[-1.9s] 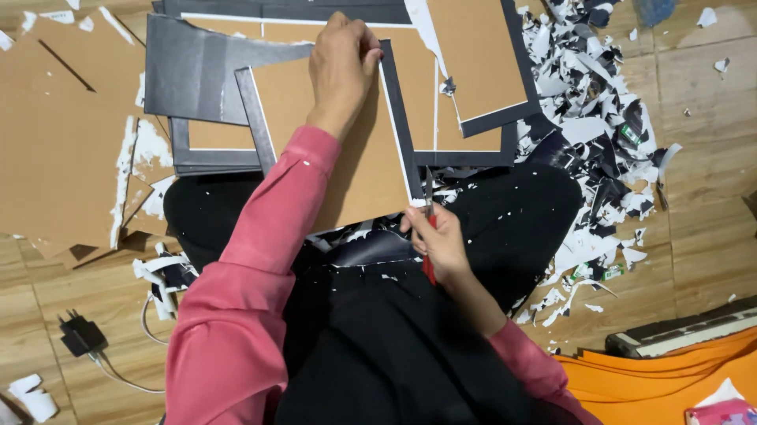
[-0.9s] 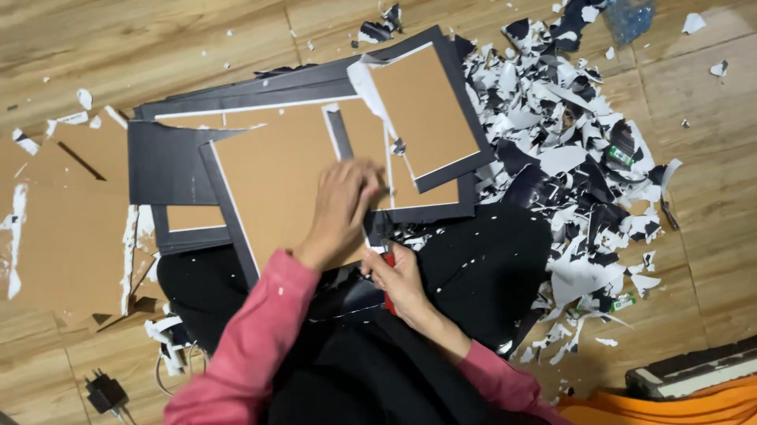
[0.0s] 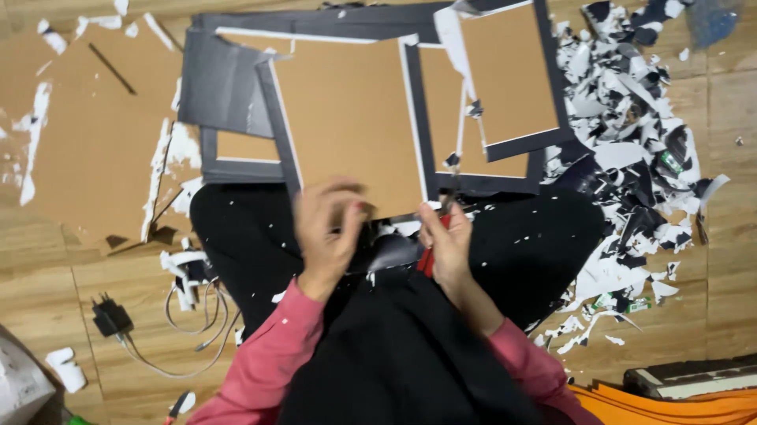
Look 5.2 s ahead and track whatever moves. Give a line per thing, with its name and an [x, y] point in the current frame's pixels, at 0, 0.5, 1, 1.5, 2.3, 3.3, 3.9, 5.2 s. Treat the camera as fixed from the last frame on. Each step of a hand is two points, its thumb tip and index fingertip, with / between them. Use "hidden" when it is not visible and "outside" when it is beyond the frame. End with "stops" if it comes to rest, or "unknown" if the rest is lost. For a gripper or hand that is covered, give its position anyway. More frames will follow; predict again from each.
cardboard panel with torn dark printed cover: [349, 128] [349, 144] [304, 186] [346, 145] stops
red utility knife: [438, 230] [428, 244] [481, 269] [436, 257] [434, 250] [441, 251] [431, 264] [429, 257]
left hand: [357, 203]/[358, 202] [323, 230]/[319, 222] [214, 97]/[225, 100] [387, 82]/[375, 43] [383, 91]/[376, 55] [387, 98]/[386, 74] [378, 90]/[375, 63] [378, 91]/[372, 74]
right hand: [424, 205]/[427, 207] [408, 223]/[410, 227] [500, 239]/[474, 225] [432, 265]/[437, 231] [413, 237]/[411, 231] [441, 260]/[445, 229] [435, 273]/[425, 239] [439, 271]/[425, 239]

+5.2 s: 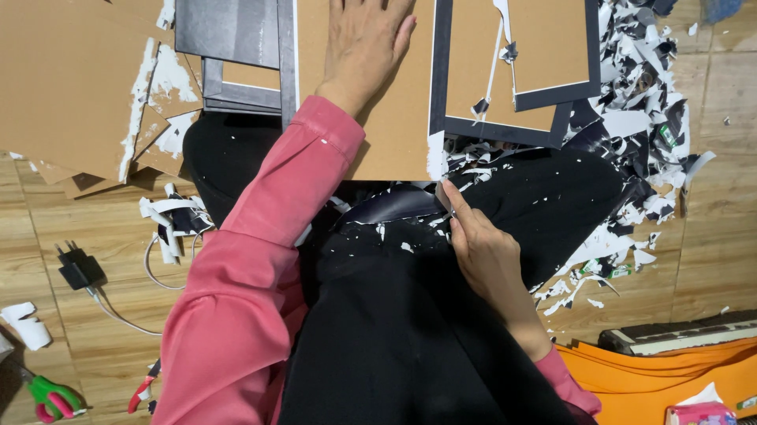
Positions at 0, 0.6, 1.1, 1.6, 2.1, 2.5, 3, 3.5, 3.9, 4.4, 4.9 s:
cardboard panel with torn dark printed cover: [364, 83] [362, 84] [360, 84] [366, 84] [382, 88] [381, 93] [379, 96] [380, 95] [384, 92] [385, 97] [390, 94]
red utility knife: [450, 205] [446, 199] [442, 179] [473, 176] [507, 192] [424, 227] [430, 223] [444, 225] [436, 204] [489, 233] [476, 195]
left hand: [411, 17]/outside [409, 16]/outside [406, 19]/outside [359, 133]/[386, 122] [421, 1]/outside [403, 44]/outside [393, 44]/outside [396, 48]/outside [400, 52]/outside [426, 197]/[442, 109] [441, 173]/[431, 178]
right hand: [457, 220]/[448, 186] [453, 212]/[447, 180] [451, 192]/[442, 155] [479, 187]/[492, 144] [504, 205]/[521, 169] [423, 233]/[419, 200] [411, 217]/[404, 184] [414, 206]/[410, 169] [427, 196]/[418, 160] [465, 235]/[477, 187] [446, 176]/[463, 186]

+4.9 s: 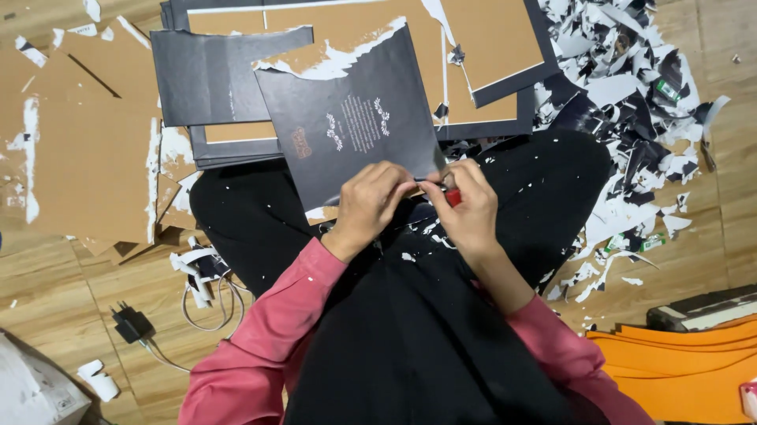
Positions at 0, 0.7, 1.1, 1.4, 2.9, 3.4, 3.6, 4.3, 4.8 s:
cardboard panel with torn dark printed cover: [351, 120] [367, 94] [366, 103] [368, 103] [400, 119] [386, 140] [291, 118] [354, 142] [313, 120]
red utility knife: [453, 196] [448, 188] [428, 191] [427, 183] [457, 193] [601, 148] [655, 163] [478, 343] [457, 293]
left hand: [414, 182]/[409, 188] [388, 179]/[385, 173] [397, 175]/[397, 175] [397, 180]/[397, 181] [374, 157]/[370, 172] [351, 205]/[346, 223] [289, 212]/[283, 224] [317, 288]/[317, 289] [250, 287]/[238, 280]
right hand: [421, 183]/[439, 190] [416, 176]/[440, 188] [403, 175]/[421, 187] [417, 162]/[427, 175] [436, 187]/[451, 181] [585, 120]/[589, 129] [614, 130]/[617, 136] [474, 285]/[478, 280] [471, 223]/[460, 230]

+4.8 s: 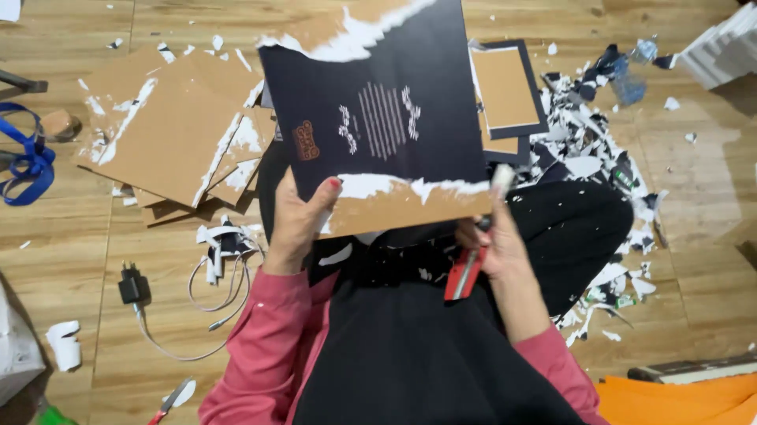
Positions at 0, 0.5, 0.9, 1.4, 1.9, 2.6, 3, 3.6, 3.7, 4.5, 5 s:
cardboard panel with torn dark printed cover: [378, 118] [419, 111] [404, 114] [404, 114] [404, 114] [400, 124] [396, 129] [401, 115] [402, 114] [406, 120] [405, 121]
red utility knife: [471, 257] [514, 223] [468, 196] [462, 207] [463, 204] [465, 200] [450, 199] [457, 185] [458, 180] [466, 227] [455, 236]
left hand: [342, 168]/[330, 168] [376, 119]/[355, 103] [428, 169]/[513, 174] [432, 112]/[526, 145] [447, 84]/[519, 117] [430, 142]/[428, 104] [427, 140]/[426, 104] [427, 138]/[430, 102] [428, 138]/[431, 103] [434, 190]/[439, 118] [431, 189]/[439, 119]
right hand: [489, 193]/[478, 204] [545, 180]/[517, 171] [471, 182]/[446, 191] [462, 186]/[442, 186] [464, 183]/[440, 183] [460, 194]/[461, 176] [448, 203]/[446, 175] [457, 182]/[448, 157] [461, 179]/[452, 154] [470, 188]/[466, 177] [459, 190]/[451, 186]

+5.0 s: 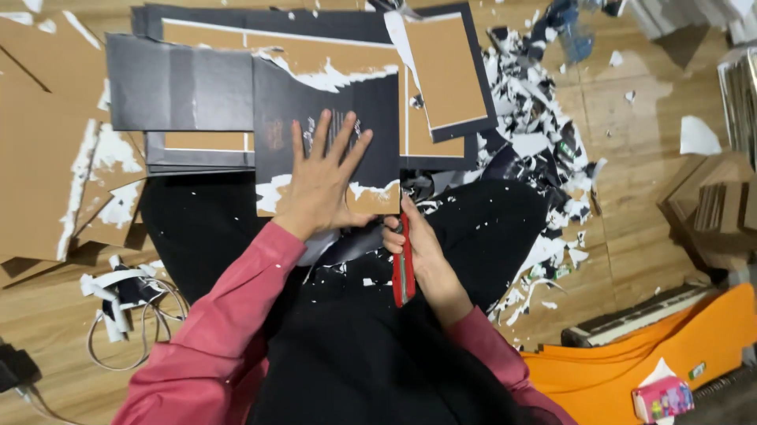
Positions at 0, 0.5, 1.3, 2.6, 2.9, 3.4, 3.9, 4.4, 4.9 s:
cardboard panel with torn dark printed cover: [328, 139] [325, 127] [336, 122] [290, 112] [291, 152] [299, 138] [310, 134] [323, 130] [322, 138]
red utility knife: [402, 254] [411, 252] [408, 253] [404, 254] [434, 256] [415, 222] [431, 202] [400, 225] [421, 233]
left hand: [369, 222]/[370, 136] [371, 217]/[370, 126] [374, 214]/[376, 126] [288, 34]/[235, 46] [361, 72]/[342, 69] [356, 64]/[324, 74] unknown
right hand: [402, 202]/[394, 194] [410, 209]/[401, 189] [402, 206]/[386, 190] [411, 209]/[394, 209] [447, 219]/[432, 208] [417, 231]/[412, 200] [435, 209]/[437, 174] [404, 236]/[396, 200] [393, 222]/[376, 196]

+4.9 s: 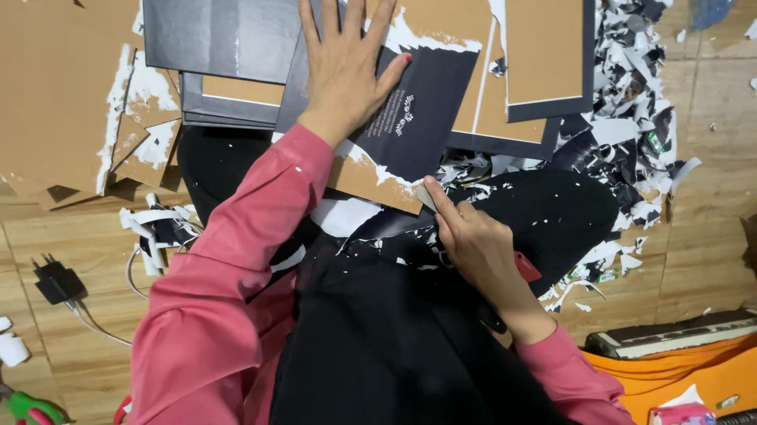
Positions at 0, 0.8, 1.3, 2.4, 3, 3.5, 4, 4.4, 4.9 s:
red utility knife: [473, 230] [447, 190] [460, 211] [448, 231] [429, 207] [445, 220] [475, 242] [466, 226] [451, 236]
left hand: [409, 51]/outside [409, 53]/outside [408, 56]/outside [411, 57]/outside [412, 59]/outside [414, 61]/outside [416, 63]/outside stops
right hand: [442, 212]/[429, 180] [460, 203]/[448, 162] [441, 194]/[435, 160] [429, 221]/[424, 182] [434, 212]/[427, 179] [448, 205]/[436, 173] [496, 172]/[482, 154] [462, 210]/[471, 163] [470, 182]/[455, 171]

